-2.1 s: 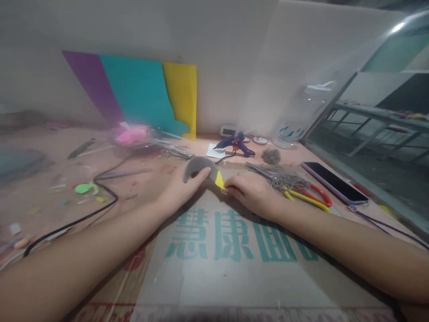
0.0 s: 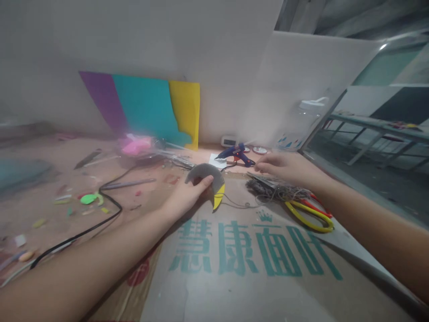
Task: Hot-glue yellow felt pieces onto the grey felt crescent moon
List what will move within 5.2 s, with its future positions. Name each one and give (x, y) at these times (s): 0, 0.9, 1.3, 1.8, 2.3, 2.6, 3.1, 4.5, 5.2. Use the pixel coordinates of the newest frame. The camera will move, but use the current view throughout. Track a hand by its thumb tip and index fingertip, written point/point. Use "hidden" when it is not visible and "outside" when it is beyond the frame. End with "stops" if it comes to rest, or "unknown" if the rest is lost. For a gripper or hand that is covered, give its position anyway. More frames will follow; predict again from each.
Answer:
blue hot glue gun: (235, 153) (235, 153) (232, 150) (241, 144) (251, 174) (249, 181) (246, 187) hidden (248, 185)
left hand: (213, 176)/(211, 179) (210, 174)/(205, 182) (209, 174)/(204, 183) (209, 174)/(205, 183) (208, 172)/(205, 184) stops
right hand: (256, 165)/(257, 173) (244, 161)/(244, 156) (233, 160)/(235, 160) (236, 155)/(233, 156) (243, 182)/(241, 188) (241, 188)/(245, 193) (237, 194)/(243, 195) unknown

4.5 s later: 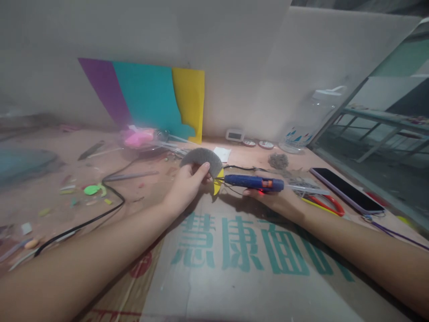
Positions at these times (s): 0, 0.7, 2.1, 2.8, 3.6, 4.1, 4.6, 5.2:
blue hot glue gun: hidden (256, 180) (258, 174) (254, 137) (238, 145) stops

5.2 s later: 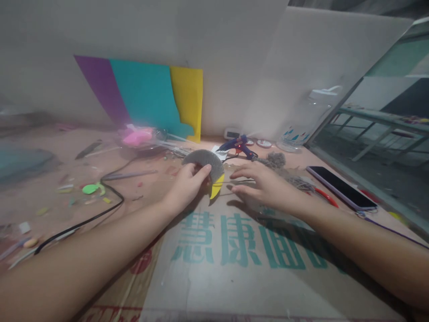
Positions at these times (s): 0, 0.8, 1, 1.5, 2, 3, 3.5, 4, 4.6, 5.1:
grey crescent moon with yellow tip: (212, 164) (213, 165) (215, 168) (219, 172) (221, 173) (222, 165) (223, 167) stops
grey yarn strand: (229, 184) (229, 185) (231, 184) (233, 185) (235, 186) (237, 179) (236, 181) (239, 184) (237, 185) (236, 187)
left hand: (212, 165)/(208, 177) (213, 167)/(210, 177) (216, 170)/(213, 180) (220, 174)/(216, 184) (223, 176)/(217, 186) (223, 190)/(225, 171) (224, 190)/(225, 173) (227, 197)/(227, 178) (225, 192)/(226, 179) (226, 192)/(225, 180)
right hand: (232, 187)/(230, 183) (232, 182)/(233, 186) (232, 182)/(233, 185) (232, 181)/(233, 184) (232, 180)/(230, 184) (235, 179)/(235, 180) (235, 179)/(237, 182) (235, 176)/(237, 184) (231, 179)/(235, 186) (230, 182)/(234, 188)

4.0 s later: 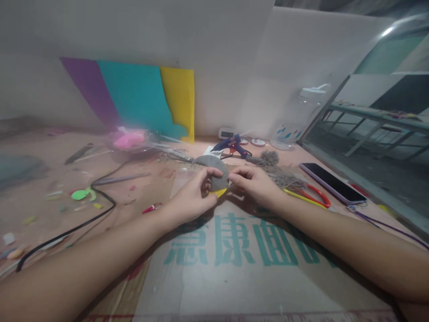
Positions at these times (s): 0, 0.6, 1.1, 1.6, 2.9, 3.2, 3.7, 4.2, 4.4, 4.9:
grey yarn strand: (229, 183) (227, 185) (226, 187) (232, 194) (230, 193) (231, 194) (236, 189) (236, 190) (235, 193) (234, 196)
left hand: (220, 197)/(220, 178) (218, 192)/(219, 179) (220, 192)/(218, 180) (214, 174)/(208, 176) (215, 175)/(204, 188) (217, 177)/(205, 190) (219, 181)/(215, 189) (217, 180)/(220, 180) (218, 181)/(217, 187) (218, 180)/(213, 190)

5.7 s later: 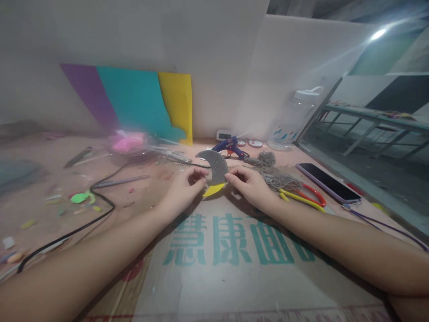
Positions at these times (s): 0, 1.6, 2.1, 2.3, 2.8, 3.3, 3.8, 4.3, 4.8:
grey crescent moon with yellow tip: (218, 168) (217, 169) (218, 167) (219, 165) (219, 166) (206, 162) (205, 163) (198, 170) (199, 169)
grey yarn strand: (206, 179) (204, 175) (204, 167) (208, 170) (214, 172) (218, 187) (220, 174) (225, 166) (231, 189)
left hand: (208, 180)/(208, 175) (204, 179)/(204, 178) (200, 175)/(202, 174) (202, 173)/(207, 172) (214, 180)/(218, 174) (207, 172)/(204, 182) (208, 172)/(204, 182) (208, 171)/(206, 182) (207, 171)/(203, 185)
right hand: (225, 175)/(228, 182) (225, 177)/(226, 184) (226, 175)/(226, 181) (228, 175)/(228, 181) (225, 180)/(226, 181) (225, 187)/(223, 188) (226, 176)/(227, 182) (237, 165)/(233, 157) (258, 148)/(260, 143)

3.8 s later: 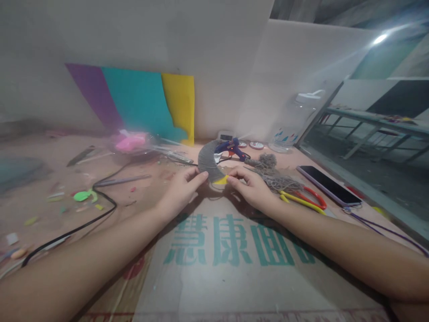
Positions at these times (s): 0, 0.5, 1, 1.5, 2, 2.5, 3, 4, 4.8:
grey crescent moon with yellow tip: (207, 164) (200, 171) (201, 170) (201, 170) (201, 171) (201, 171) (201, 171) (196, 166) (197, 167)
blue hot glue gun: (230, 147) (230, 147) (230, 147) (230, 147) (230, 147) (228, 146) (228, 142) (246, 176) (243, 181)
grey yarn strand: (222, 175) (227, 166) (232, 190) stops
left hand: (209, 173)/(205, 182) (209, 172)/(207, 182) (209, 171)/(205, 185) (210, 173)/(209, 182) (211, 173)/(211, 177) (211, 173)/(212, 177) (211, 173)/(211, 177) (205, 167)/(201, 180) (206, 168)/(201, 180)
right hand: (227, 177)/(228, 183) (238, 166)/(235, 158) (260, 149)/(261, 145) (245, 160)/(240, 161) (248, 151)/(243, 149) (236, 158)/(234, 152) (233, 152)/(233, 148) (242, 187)/(242, 188) (239, 192)/(246, 190)

